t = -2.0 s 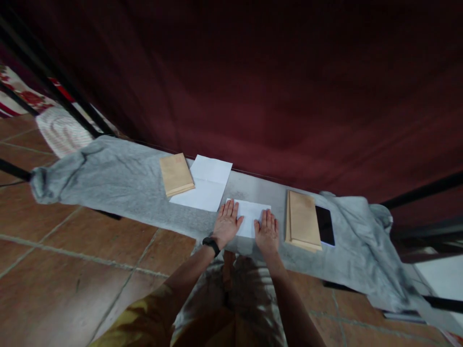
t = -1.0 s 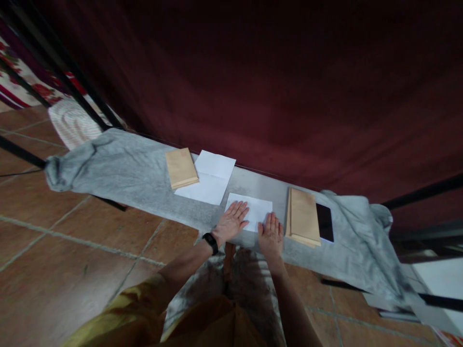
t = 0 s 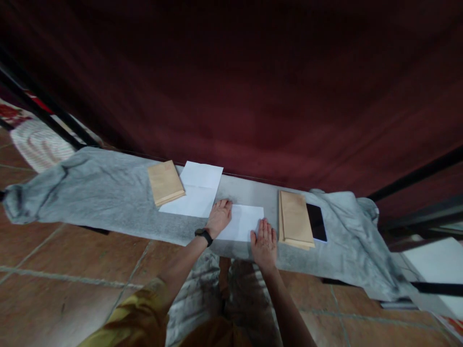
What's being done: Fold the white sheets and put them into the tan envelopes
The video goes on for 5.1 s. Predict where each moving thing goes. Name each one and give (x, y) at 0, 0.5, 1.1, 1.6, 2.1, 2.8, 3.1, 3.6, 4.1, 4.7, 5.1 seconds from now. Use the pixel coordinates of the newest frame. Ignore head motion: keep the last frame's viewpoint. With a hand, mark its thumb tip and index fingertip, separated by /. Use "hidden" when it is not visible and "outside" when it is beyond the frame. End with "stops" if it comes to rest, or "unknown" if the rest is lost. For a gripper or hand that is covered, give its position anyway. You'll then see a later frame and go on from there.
left hand: (230, 211)/(232, 205) (227, 215)/(228, 214) (225, 228)/(220, 230) (216, 230)/(219, 227) (224, 223)/(223, 224) (225, 223)/(223, 222) (241, 227)/(243, 217) (239, 222)/(235, 208) stops
right hand: (255, 234)/(262, 221) (259, 237)/(260, 224) (260, 245)/(254, 227) (261, 247)/(252, 234) (258, 228)/(257, 227) (259, 227)/(259, 220) (258, 227)/(258, 221) (258, 227)/(257, 221) (240, 224)/(241, 214) (249, 219)/(254, 209) (249, 220)/(254, 209)

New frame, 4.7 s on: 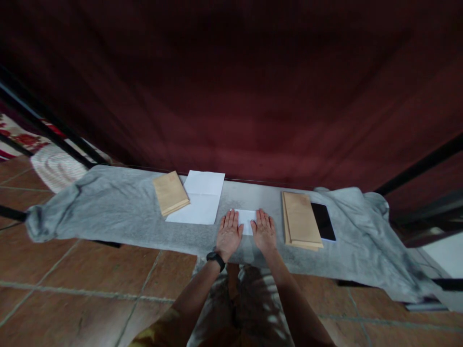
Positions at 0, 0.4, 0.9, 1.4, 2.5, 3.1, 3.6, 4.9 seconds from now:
left hand: (241, 226)/(237, 213) (242, 226)/(239, 215) (250, 224)/(250, 214) (244, 223)/(240, 210) (238, 227)/(233, 214) (255, 231)/(257, 221) (244, 223)/(243, 212) (236, 227)/(234, 229)
right hand: (254, 223)/(258, 212) (254, 223)/(258, 212) (255, 224)/(258, 212) (254, 224)/(258, 212) (252, 237)/(258, 224) (256, 238)/(256, 225) (252, 237)/(254, 224) (248, 244)/(251, 229)

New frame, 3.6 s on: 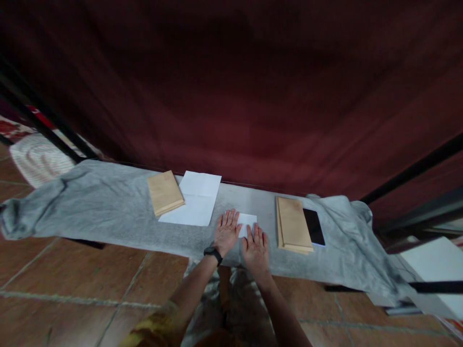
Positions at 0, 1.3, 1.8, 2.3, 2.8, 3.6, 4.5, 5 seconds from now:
folded white paper sheet: (243, 225) (237, 232) (245, 229) (241, 231) (238, 230) (233, 229) (233, 228) (231, 233)
left hand: (239, 226)/(238, 215) (231, 229)/(229, 231) (234, 231)/(229, 219) (231, 231)/(233, 219) (232, 233)/(230, 219) (232, 236)/(228, 221) (231, 240)/(231, 225) (203, 236)/(206, 225)
right hand: (247, 240)/(248, 227) (242, 247)/(245, 232) (246, 236)/(239, 235) (247, 230)/(243, 223) (246, 231)/(250, 219) (237, 234)/(239, 222) (235, 234)/(237, 222) (236, 234)/(242, 221)

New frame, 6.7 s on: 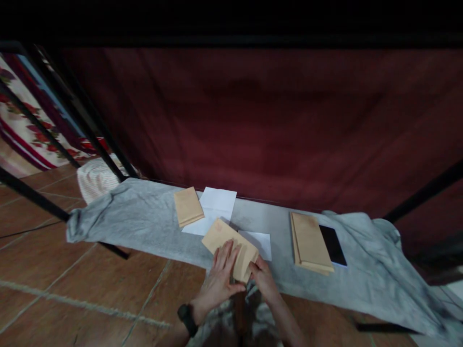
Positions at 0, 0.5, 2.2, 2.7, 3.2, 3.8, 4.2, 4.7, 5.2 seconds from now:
folded white paper sheet: (258, 244) (258, 244) (258, 244) (258, 244) (258, 244) (253, 244) (258, 239) (255, 257) (256, 253)
tan envelope: (231, 250) (248, 268) (247, 294) (241, 292) (227, 269) (209, 263) (209, 263) (212, 266) (229, 261)
left hand: (241, 283)/(239, 251) (240, 292)/(252, 251) (235, 318)/(240, 276) (237, 310)/(247, 276) (222, 283)/(225, 255) (204, 279)/(204, 252) (205, 279)/(204, 250) (206, 283)/(209, 251) (224, 280)/(229, 246)
right hand: (247, 262)/(243, 255) (267, 275)/(262, 263) unknown

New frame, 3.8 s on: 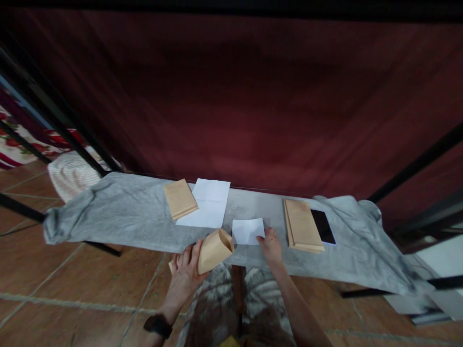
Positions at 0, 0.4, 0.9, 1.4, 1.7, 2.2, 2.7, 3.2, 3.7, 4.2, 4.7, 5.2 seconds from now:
folded white paper sheet: (248, 231) (253, 225) (251, 243) (252, 239) (253, 240) hidden hidden hidden hidden hidden hidden hidden
tan envelope: (205, 253) (206, 252) (209, 255) (226, 249) (229, 250) (236, 245) (243, 232) (250, 220) (248, 223) stops
left hand: (201, 268)/(199, 242) (202, 268)/(199, 240) (204, 272)/(205, 241) (221, 267)/(225, 235) (223, 266)/(230, 235) (227, 258)/(236, 231) (225, 244)/(216, 236) (247, 236)/(246, 228) unknown
right hand: (260, 237)/(264, 232) (267, 233)/(266, 232) (266, 242)/(265, 244) (253, 246)/(252, 256) (252, 252)/(249, 256) (255, 246)/(253, 246) unknown

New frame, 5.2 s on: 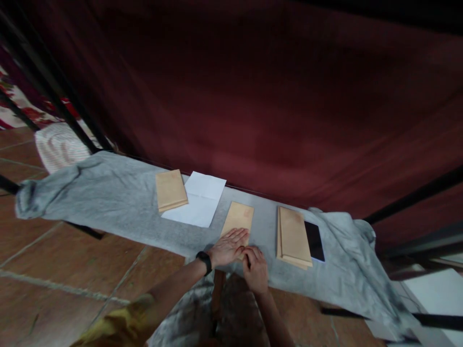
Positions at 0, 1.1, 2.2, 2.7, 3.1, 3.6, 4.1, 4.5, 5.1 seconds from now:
tan envelope: (235, 227) (236, 229) (237, 229) (247, 220) (243, 226) (237, 228) stops
left hand: (243, 249)/(250, 237) (236, 255)/(241, 253) (222, 247)/(222, 232) (244, 247)/(241, 233) (237, 248)/(235, 238) (227, 245)/(230, 233) (245, 223)/(245, 211) (251, 219)/(253, 209) (250, 242)/(255, 231)
right hand: (247, 257)/(241, 255) (245, 237)/(240, 227) (231, 269)/(237, 253) (247, 246)/(243, 244) (240, 253)/(237, 255) (238, 262)/(239, 247) (238, 261)/(241, 245) (237, 260)/(241, 243) (246, 262)/(250, 245)

